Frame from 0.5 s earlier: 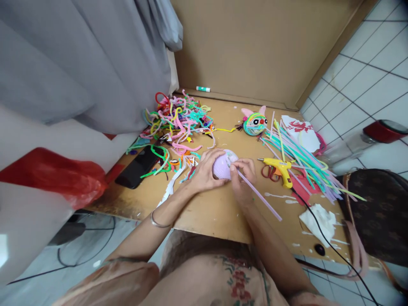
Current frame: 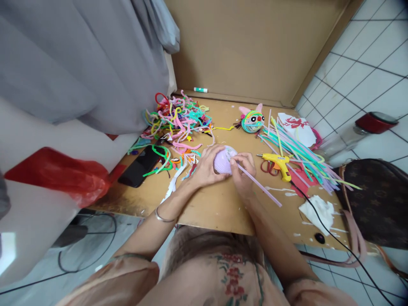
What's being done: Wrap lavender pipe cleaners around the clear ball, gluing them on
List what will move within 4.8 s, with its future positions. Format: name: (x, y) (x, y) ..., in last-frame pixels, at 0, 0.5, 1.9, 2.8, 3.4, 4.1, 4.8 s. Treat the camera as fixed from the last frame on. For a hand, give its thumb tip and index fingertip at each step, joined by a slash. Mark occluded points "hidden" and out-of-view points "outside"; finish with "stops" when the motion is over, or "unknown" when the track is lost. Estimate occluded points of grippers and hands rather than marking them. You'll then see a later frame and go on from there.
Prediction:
lavender pipe cleaner: (257, 184) (256, 185) (238, 163) (237, 130) (224, 129) (247, 150) (239, 154)
yellow hot glue gun: (278, 162) (278, 162) (276, 159) (278, 131) (260, 141) stops
left hand: (228, 174)/(226, 149) (227, 174)/(226, 150) (227, 168)/(221, 145) (233, 165)/(228, 142) (231, 166)/(229, 144) (231, 171)/(233, 146) (231, 173)/(234, 147)
right hand: (233, 161)/(231, 161) (231, 162)/(228, 163) (272, 160)/(284, 162) (268, 139)/(281, 138) (259, 149)/(265, 146) (258, 151)/(263, 149) (258, 151)/(262, 149)

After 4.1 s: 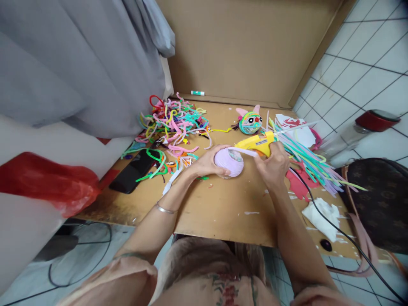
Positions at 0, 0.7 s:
lavender pipe cleaner: (245, 151) (237, 156)

